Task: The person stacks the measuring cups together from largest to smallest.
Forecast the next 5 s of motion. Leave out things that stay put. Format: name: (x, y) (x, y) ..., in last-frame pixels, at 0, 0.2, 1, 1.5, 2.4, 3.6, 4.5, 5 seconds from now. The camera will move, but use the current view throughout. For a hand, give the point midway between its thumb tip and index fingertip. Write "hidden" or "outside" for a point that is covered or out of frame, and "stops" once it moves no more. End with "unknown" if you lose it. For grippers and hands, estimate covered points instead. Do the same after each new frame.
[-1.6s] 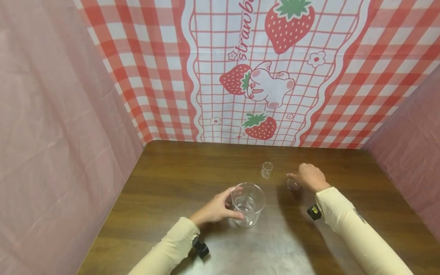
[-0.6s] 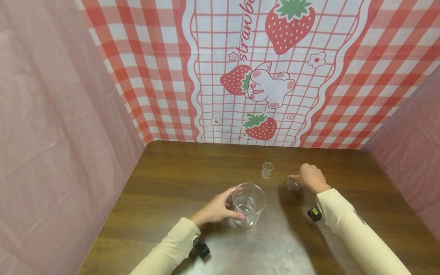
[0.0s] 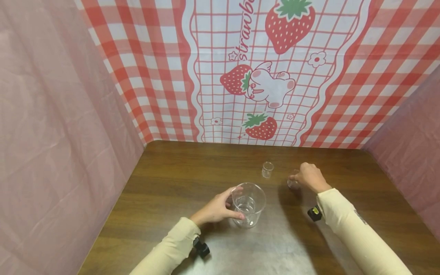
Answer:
small clear glass measuring cup: (294, 183) (294, 182) (293, 177) (291, 172) (285, 166) (277, 165) (269, 170) (264, 176)
right hand: (297, 178) (297, 177) (297, 171) (294, 166) (289, 161) (280, 160) (272, 165) (266, 171)

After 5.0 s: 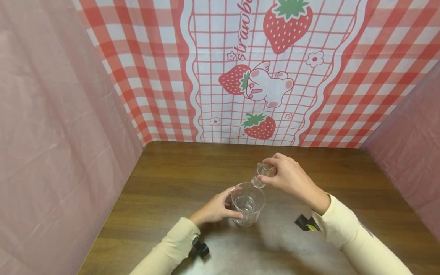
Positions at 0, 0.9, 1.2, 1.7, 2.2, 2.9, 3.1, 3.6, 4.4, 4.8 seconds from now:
small clear glass measuring cup: (263, 176) (256, 183) (255, 184) (251, 190) (248, 194) (246, 199) (247, 200) (246, 202) (245, 205) (245, 207)
right hand: (265, 170) (258, 179) (256, 181) (252, 186) (250, 190) (247, 196) (247, 197) (247, 198) (242, 197) (242, 200)

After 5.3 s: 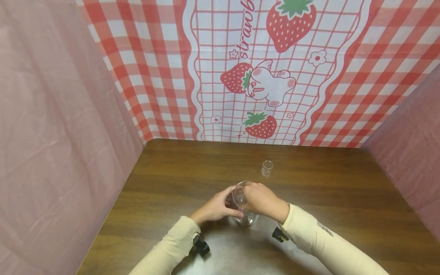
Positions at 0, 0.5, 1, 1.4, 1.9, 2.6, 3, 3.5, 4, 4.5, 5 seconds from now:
right hand: (244, 199) (245, 202) (245, 200) (244, 201) (243, 197) (246, 190) (252, 181) (258, 173) (261, 169) (263, 164) (266, 162)

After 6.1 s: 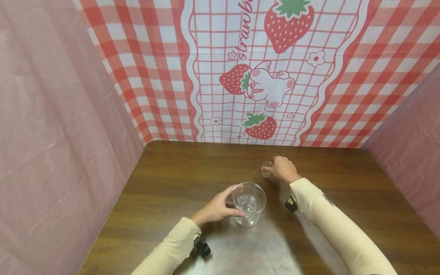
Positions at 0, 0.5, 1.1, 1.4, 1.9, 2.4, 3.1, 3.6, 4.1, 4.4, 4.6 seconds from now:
smallest clear glass measuring cup: (267, 170) (267, 170) (267, 170) (268, 170) (268, 169) (266, 167) (262, 166) (260, 166) stops

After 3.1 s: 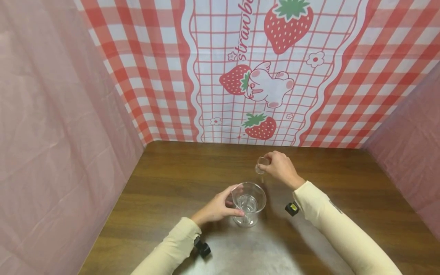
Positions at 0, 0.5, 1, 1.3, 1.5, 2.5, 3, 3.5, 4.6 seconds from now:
smallest clear glass measuring cup: (262, 166) (261, 165) (259, 165) (259, 165) (258, 166) (251, 173) (249, 180) (247, 185) (246, 196)
right hand: (265, 162) (263, 162) (262, 163) (262, 163) (261, 163) (253, 171) (251, 177) (249, 182) (248, 193)

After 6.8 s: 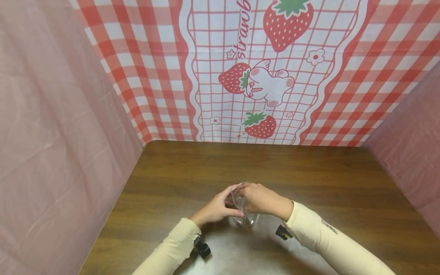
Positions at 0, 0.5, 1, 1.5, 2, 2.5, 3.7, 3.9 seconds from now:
right hand: (244, 203) (242, 201) (241, 199) (242, 196) (247, 189) (256, 184) (259, 204) (258, 204)

